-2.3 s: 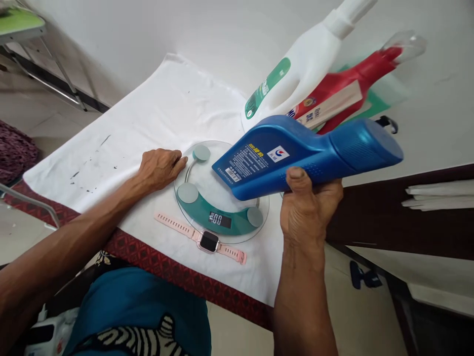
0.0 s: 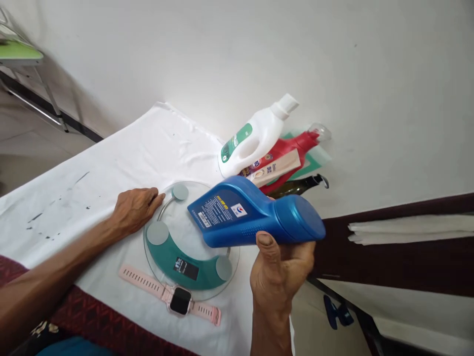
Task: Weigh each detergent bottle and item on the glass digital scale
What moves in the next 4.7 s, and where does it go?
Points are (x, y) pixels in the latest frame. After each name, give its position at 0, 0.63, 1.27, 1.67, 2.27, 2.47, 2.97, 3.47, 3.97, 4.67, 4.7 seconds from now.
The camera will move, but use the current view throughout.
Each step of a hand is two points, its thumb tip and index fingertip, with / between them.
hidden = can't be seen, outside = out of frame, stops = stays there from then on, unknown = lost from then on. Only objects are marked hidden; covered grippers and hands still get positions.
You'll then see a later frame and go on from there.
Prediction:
blue plastic bottle: (244, 215) (231, 147) (236, 151) stops
pastel wet wipes pack: (278, 234) (278, 234) (278, 234) (263, 215) (235, 212) (222, 210) (216, 216) (216, 216) (216, 216) (212, 217) (212, 218)
right hand: (260, 224)/(280, 206) (237, 122)/(258, 123) (266, 177)/(300, 171) (252, 224)/(276, 219) unknown

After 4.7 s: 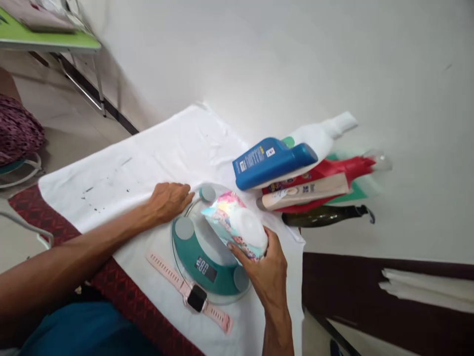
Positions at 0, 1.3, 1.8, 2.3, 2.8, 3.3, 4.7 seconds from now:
blue plastic bottle: (270, 163) (270, 163) (269, 160) (273, 163) (295, 226) (298, 236) (298, 236)
pastel wet wipes pack: (237, 224) (223, 112) stops
right hand: (231, 241)/(257, 226) (211, 140)/(225, 122) (274, 159)/(296, 162) (281, 155)/(307, 158) (295, 227)/(314, 216) (343, 279)/(302, 246) (323, 270)/(305, 249)

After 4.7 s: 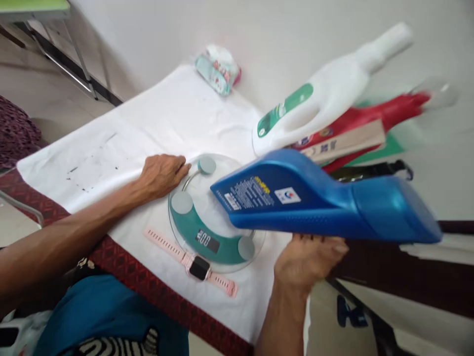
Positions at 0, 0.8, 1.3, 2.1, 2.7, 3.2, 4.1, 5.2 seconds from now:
blue plastic bottle: (307, 198) (231, 79) (221, 61) (217, 63) stops
white detergent bottle with green label: (322, 101) (322, 101) (322, 101) (312, 100) (318, 108) (353, 159) (321, 173) (321, 173)
right hand: (339, 232)/(319, 212) (233, 30)/(255, 36) (217, 24)/(241, 30) (297, 106)/(325, 112) (342, 84)/(331, 111) (377, 167)/(369, 217) (288, 224)/(280, 237) (275, 226)/(274, 238)

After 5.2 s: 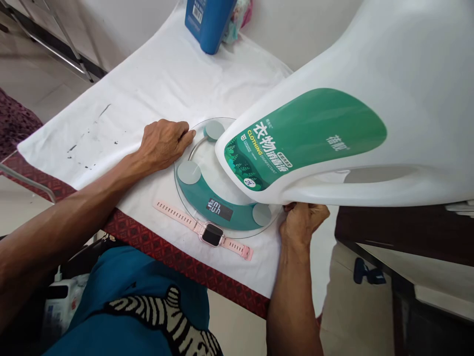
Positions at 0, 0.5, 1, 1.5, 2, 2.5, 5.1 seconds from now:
white detergent bottle with green label: (355, 124) (355, 124) (373, 124) outside outside (282, 1) (282, 1)
right hand: (293, 191)/(292, 204) (303, 186)/(298, 203) unknown

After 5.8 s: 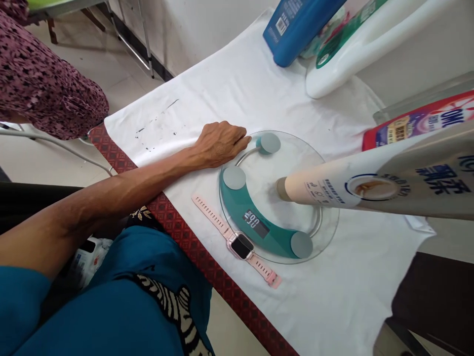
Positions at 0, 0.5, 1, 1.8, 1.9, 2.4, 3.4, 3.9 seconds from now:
beige Rejoice tube: (378, 183) (378, 183) (378, 183) (442, 184) (435, 175) outside (349, 12) (349, 12)

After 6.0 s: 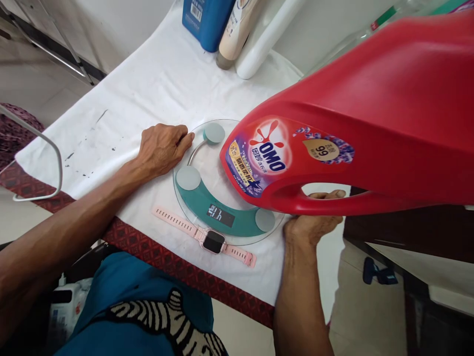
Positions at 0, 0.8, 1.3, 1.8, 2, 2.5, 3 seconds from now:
red OMO detergent bottle: (348, 133) (348, 133) (350, 130) outside outside outside outside
left hand: (189, 135)/(179, 149) (189, 135)/(181, 149) (188, 138)/(184, 153) (190, 136)/(187, 152) (191, 137)/(189, 154) (189, 136)/(183, 151) (189, 135)/(178, 152)

